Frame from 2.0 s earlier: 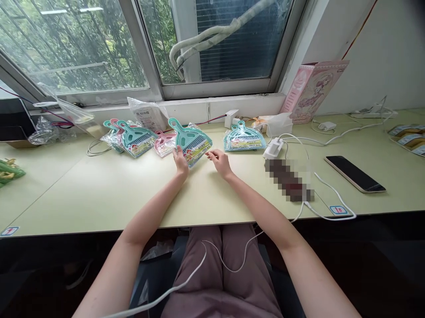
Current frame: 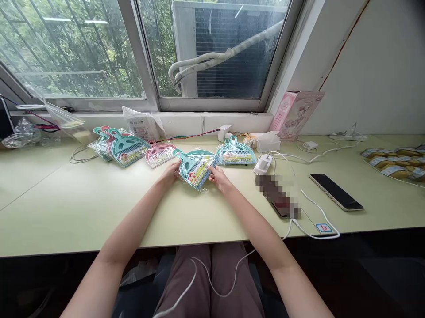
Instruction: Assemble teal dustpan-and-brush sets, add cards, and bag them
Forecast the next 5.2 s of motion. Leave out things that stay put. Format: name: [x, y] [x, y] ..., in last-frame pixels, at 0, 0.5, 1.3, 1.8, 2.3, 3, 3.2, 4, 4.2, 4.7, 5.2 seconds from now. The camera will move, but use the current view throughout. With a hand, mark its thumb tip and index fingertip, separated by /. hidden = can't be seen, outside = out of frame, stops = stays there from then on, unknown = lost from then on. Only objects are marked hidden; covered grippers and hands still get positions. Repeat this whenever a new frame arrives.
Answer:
teal dustpan: [195, 167] [196, 168] [203, 159] hidden hidden [205, 174] [206, 177] [184, 168] [178, 170] [181, 175] [177, 168]
teal hand brush: [193, 165] [194, 166] [201, 156] hidden hidden [201, 171] [202, 174] [223, 166] [228, 165] [222, 167] [222, 165]
colorful printed card: [201, 173] [202, 172] [210, 163] [209, 168] [214, 181] [214, 181] [214, 181] [214, 181] [214, 181] hidden hidden
clear plastic bag: [196, 168] [193, 163] [106, 174] stops
left hand: [182, 160]/[185, 163] [180, 159]/[181, 162] [169, 153]/[168, 149] unknown
right hand: [205, 168]/[207, 168] [206, 168]/[209, 167] [212, 162]/[216, 163] [210, 164]/[211, 166] [217, 165]/[217, 158] [208, 162]/[208, 165] [210, 160]/[209, 168] unknown

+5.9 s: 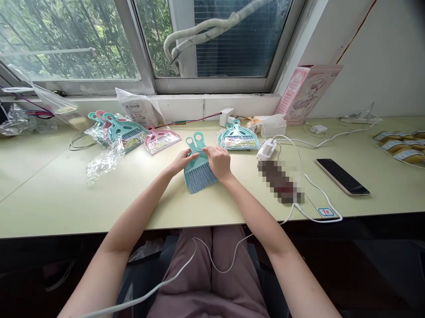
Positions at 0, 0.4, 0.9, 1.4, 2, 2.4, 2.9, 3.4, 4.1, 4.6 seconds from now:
teal dustpan: [202, 170] [203, 164] [203, 165] [203, 168] [183, 146] [182, 147] [188, 147] [193, 145] [196, 146] [197, 146]
teal hand brush: [200, 165] [203, 161] [202, 161] [202, 163] [181, 142] [179, 144] [186, 146] [190, 144] [193, 144] [194, 144]
colorful printed card: hidden hidden hidden hidden [215, 162] [215, 162] [215, 143] [204, 152] stops
left hand: [199, 152]/[201, 153] [201, 154]/[203, 150] [200, 151]/[200, 150] [201, 154]/[203, 154] [175, 140]/[174, 139] [177, 147]/[173, 140] [185, 147]/[177, 138] [191, 147]/[181, 138] [197, 153]/[186, 139] [198, 155]/[182, 137]
right hand: [207, 149]/[203, 150] [212, 147]/[211, 149] [204, 150]/[206, 153] [204, 153]/[206, 154] [213, 149]/[213, 150] [216, 168]/[215, 156] [214, 142]/[214, 145] [204, 154]/[205, 157] [207, 153]/[212, 157] [211, 146]/[216, 144]

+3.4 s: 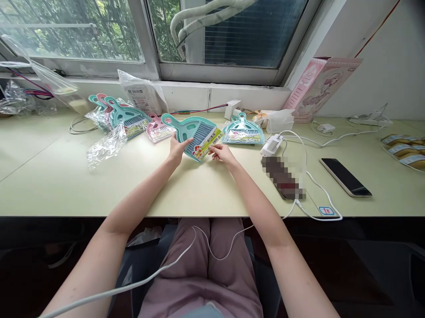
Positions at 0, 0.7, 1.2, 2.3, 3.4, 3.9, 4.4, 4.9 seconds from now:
teal dustpan: [197, 136] [199, 137] [200, 137] [203, 141] stops
teal hand brush: [194, 134] [196, 135] [198, 134] [201, 139] stops
left hand: [194, 138]/[184, 127] [201, 144]/[190, 129] [201, 146]/[186, 127] [202, 148]/[193, 128] [203, 148]/[195, 131] stops
right hand: [207, 146]/[208, 149] [210, 145]/[214, 149] [215, 138]/[219, 137] [210, 146]/[212, 144] [216, 139]/[214, 142] [211, 146]/[214, 144] stops

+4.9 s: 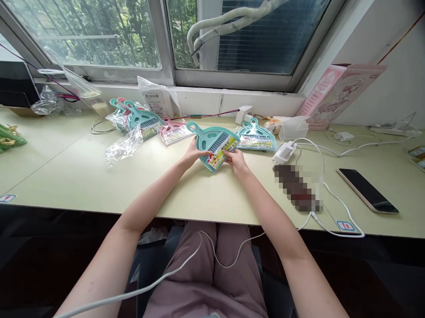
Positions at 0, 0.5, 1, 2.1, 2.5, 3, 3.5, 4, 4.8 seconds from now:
teal dustpan: [215, 146] [221, 142] [223, 141] [225, 146] [219, 150] [217, 151] [222, 143] [214, 150] [215, 139]
teal hand brush: [212, 143] [219, 139] [221, 138] [223, 143] [217, 148] [215, 148] [220, 140] [212, 147] [212, 135]
colorful printed card: [222, 153] [228, 149] [229, 147] [233, 150] [228, 154] [224, 156] [227, 147] [221, 154] [224, 144]
clear plastic bag: [124, 147] [124, 147] [131, 125] [178, 135] [177, 132] [177, 125] [187, 121] [179, 126] [181, 119]
left hand: [213, 152]/[207, 135] [185, 128]/[169, 113] [145, 131]/[153, 129] [199, 148]/[203, 144] [187, 146]/[193, 142] [184, 140]/[193, 134] [188, 143]/[202, 132] [184, 140]/[193, 131] [179, 131]/[171, 118]
right hand: [221, 150]/[224, 148] [226, 147]/[231, 145] [229, 147]/[233, 145] [234, 148]/[237, 145] [229, 151]/[232, 148] [225, 152]/[228, 149] [229, 148]/[232, 146] [224, 152]/[227, 149] [225, 143]/[229, 140]

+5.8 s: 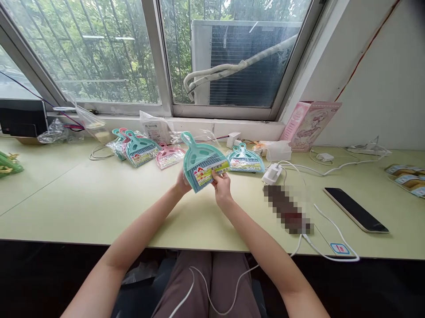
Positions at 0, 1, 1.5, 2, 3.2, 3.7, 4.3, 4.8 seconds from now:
teal dustpan: [203, 164] [219, 161] [191, 174] [206, 162] [219, 161] [226, 158] [203, 169] [221, 162]
teal hand brush: [201, 160] [218, 157] [188, 171] [205, 158] [218, 157] [224, 154] [202, 166] [220, 159]
colorful printed card: [211, 171] [226, 169] [201, 181] [213, 170] [222, 172] [230, 170] [211, 179] [224, 173]
clear plastic bag: [187, 146] [206, 150] [183, 157] [204, 155] [219, 160] [226, 161] [205, 170] [221, 165]
right hand: [211, 170]/[215, 169] [225, 166]/[228, 168] [200, 176]/[203, 175] [214, 169]/[218, 167] [231, 167]/[229, 167] [237, 162]/[236, 162] [218, 168]/[216, 171] [234, 166]/[232, 167]

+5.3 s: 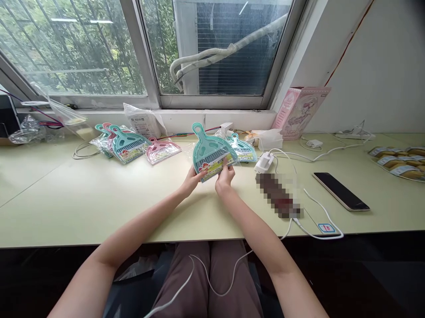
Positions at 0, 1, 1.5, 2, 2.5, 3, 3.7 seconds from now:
teal dustpan: [212, 155] [207, 150] [205, 150] [207, 153] [205, 153] [206, 151] [191, 148]
teal hand brush: [211, 151] [206, 147] [204, 147] [205, 149] [203, 150] [205, 149] [190, 145]
colorful printed card: [216, 166] [211, 161] [210, 161] [211, 162] [210, 161] [211, 162] [194, 155]
clear plastic bag: [213, 157] [208, 153] [206, 153] [207, 155] [206, 156] [207, 155] [191, 150]
left hand: [209, 171]/[206, 163] [202, 165]/[199, 159] [202, 166]/[199, 159] [207, 168]/[203, 163] [203, 169]/[201, 163] [204, 169]/[202, 163] [184, 161]/[182, 157]
right hand: [226, 159]/[224, 159] [220, 154]/[217, 152] [213, 160]/[216, 154] [215, 160]/[219, 154] [217, 158]/[216, 156] [220, 158]/[218, 157] [226, 158]/[218, 150]

